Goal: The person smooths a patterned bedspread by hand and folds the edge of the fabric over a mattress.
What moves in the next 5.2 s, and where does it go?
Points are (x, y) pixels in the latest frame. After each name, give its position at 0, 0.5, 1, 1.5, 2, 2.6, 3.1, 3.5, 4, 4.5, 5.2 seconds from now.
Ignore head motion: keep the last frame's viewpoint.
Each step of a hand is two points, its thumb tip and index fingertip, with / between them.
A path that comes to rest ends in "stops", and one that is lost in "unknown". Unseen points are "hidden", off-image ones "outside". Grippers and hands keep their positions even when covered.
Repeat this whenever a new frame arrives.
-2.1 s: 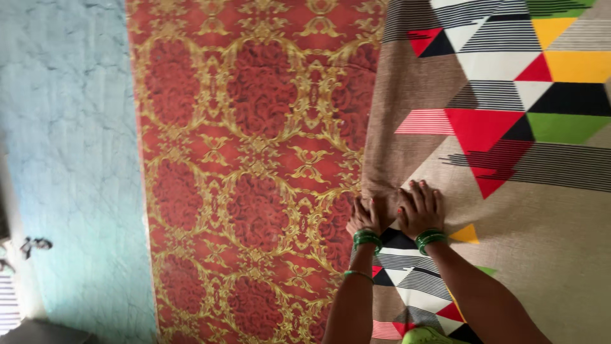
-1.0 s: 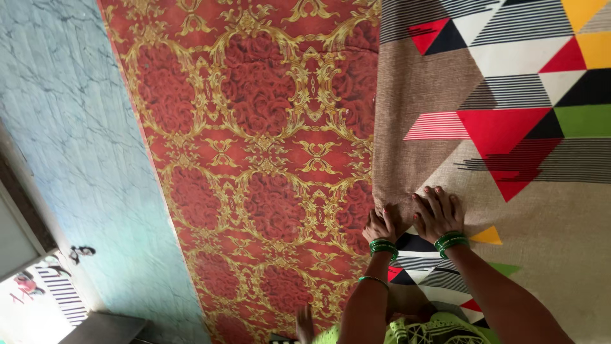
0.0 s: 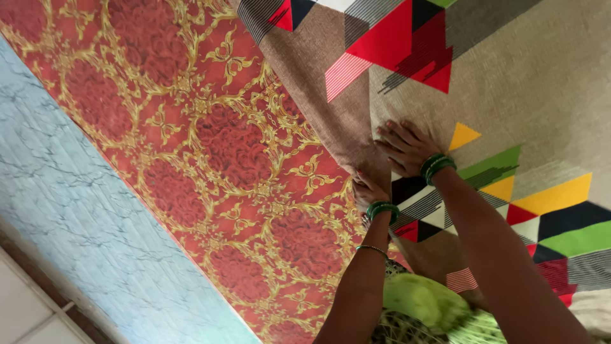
geometric patterned bedspread: (468, 115) (488, 136) (474, 139) (452, 79) (426, 65) (410, 35) (395, 24) (362, 1) outside outside outside
left hand: (359, 169)/(356, 175) (359, 171)/(361, 178) (359, 171)/(364, 181) (355, 161)/(332, 163) (342, 77)/(330, 48) (339, 68)/(330, 42) (338, 69)/(333, 42) (341, 71)/(334, 42) (284, 85)/(304, 75) (274, 81)/(279, 79) (299, 11)/outside
right hand: (389, 159)/(378, 141) (389, 164)/(378, 144) (390, 160)/(380, 138) (391, 156)/(384, 131) (390, 156)/(382, 128) (387, 157)/(382, 128) (384, 159)/(378, 130) (374, 162)/(377, 147) (297, 95)/(310, 88) (294, 99)/(298, 98) (294, 32)/(327, 19)

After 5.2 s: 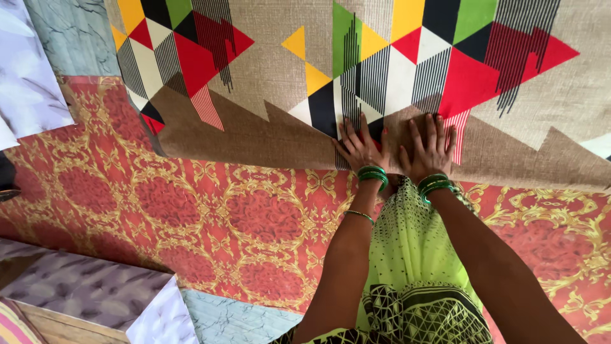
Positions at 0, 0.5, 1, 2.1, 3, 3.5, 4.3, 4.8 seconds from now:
geometric patterned bedspread: (372, 86) (370, 74) (366, 70) (331, 114) (327, 106) (324, 101) (273, 101) (263, 97)
left hand: (385, 131)/(360, 113) (384, 128)/(360, 109) (384, 128)/(360, 109) (348, 151)/(321, 146) (301, 157)/(297, 160) (281, 156)/(283, 157) (205, 148)/(218, 159) (200, 147)/(207, 156)
right hand: (402, 149)/(413, 118) (401, 144)/(412, 116) (401, 144)/(410, 116) (400, 145)/(414, 120) (348, 163)/(348, 165) (282, 141)/(288, 128) (264, 136)/(269, 111) (264, 133)/(271, 109)

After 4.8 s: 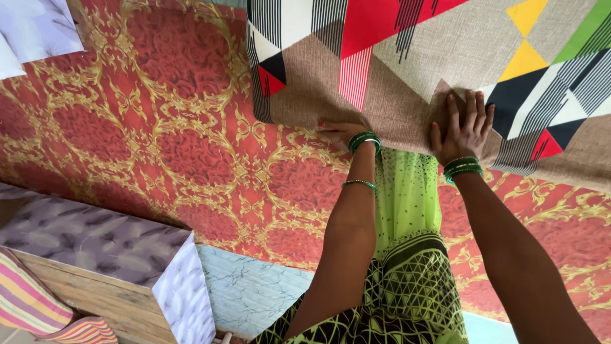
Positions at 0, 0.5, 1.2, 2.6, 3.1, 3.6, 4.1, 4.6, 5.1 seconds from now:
geometric patterned bedspread: (439, 76) (435, 53) (417, 23) outside outside outside outside outside outside
left hand: (323, 124)/(317, 132) (322, 124)/(317, 129) (324, 119)/(320, 129) outside outside outside outside outside outside
right hand: (434, 124)/(452, 95) (406, 50)/(428, 19) outside outside outside outside outside outside outside

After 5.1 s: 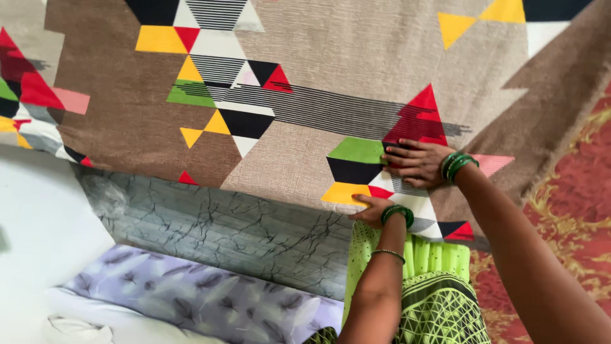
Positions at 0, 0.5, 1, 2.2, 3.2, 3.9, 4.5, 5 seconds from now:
geometric patterned bedspread: (315, 100) (312, 124) (325, 140) (363, 176) (271, 161) (215, 130) (194, 112) (155, 114)
left hand: (352, 195)/(348, 218) (354, 200)/(349, 217) (455, 234)/(446, 209) (366, 213)/(354, 199) (233, 166)/(225, 158) (209, 177)/(174, 132) (202, 170)/(171, 126) (204, 170)/(183, 130)
right hand: (407, 180)/(383, 169) (414, 189)/(421, 172) (503, 230)/(509, 231) (382, 228)/(387, 211) (242, 170)/(243, 167) (201, 140)/(203, 115) stops

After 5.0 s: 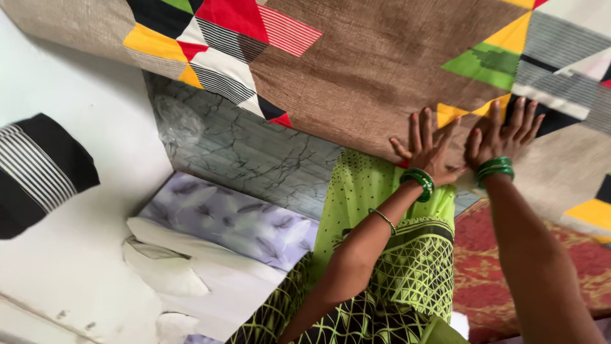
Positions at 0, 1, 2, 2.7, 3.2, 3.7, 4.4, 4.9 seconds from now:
geometric patterned bedspread: (391, 76) (371, 92) (337, 80) (250, 63) (234, 69) (218, 55) (188, 43) (191, 43)
left hand: (462, 169)/(454, 116) (371, 98)/(364, 76) (350, 114)/(334, 78) (218, 63)/(194, 39) (177, 73)/(173, 73) (165, 73)/(166, 69) (138, 34)/(98, 26) (188, 39)/(175, 10)
right hand: (477, 129)/(496, 100) (384, 110)/(395, 87) (350, 113)/(355, 89) (341, 119)/(351, 97) (206, 95)/(208, 64) (198, 78)/(198, 54) (201, 92)/(198, 67) (192, 62)/(199, 34)

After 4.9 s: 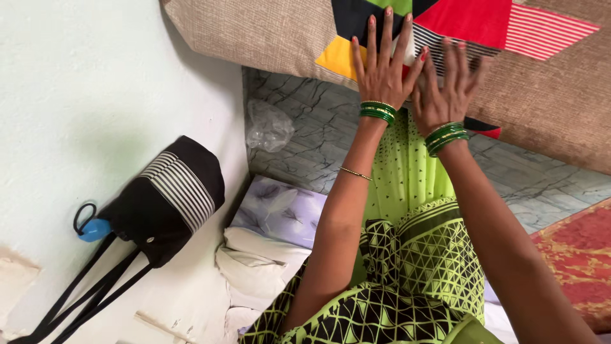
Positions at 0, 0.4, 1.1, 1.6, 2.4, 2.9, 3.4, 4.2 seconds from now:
geometric patterned bedspread: (420, 57) (426, 56) (417, 51) (433, 57) (486, 45) (573, 47) outside outside
left hand: (420, 53)/(406, 19) (415, 98)/(403, 73) (462, 111)/(468, 84) (539, 119)/(552, 80) outside outside outside outside
right hand: (416, 80)/(431, 46) (414, 126)/(430, 103) (507, 131)/(494, 126) (519, 154)/(515, 149) (577, 163)/(571, 156) (608, 174)/(604, 174) outside outside

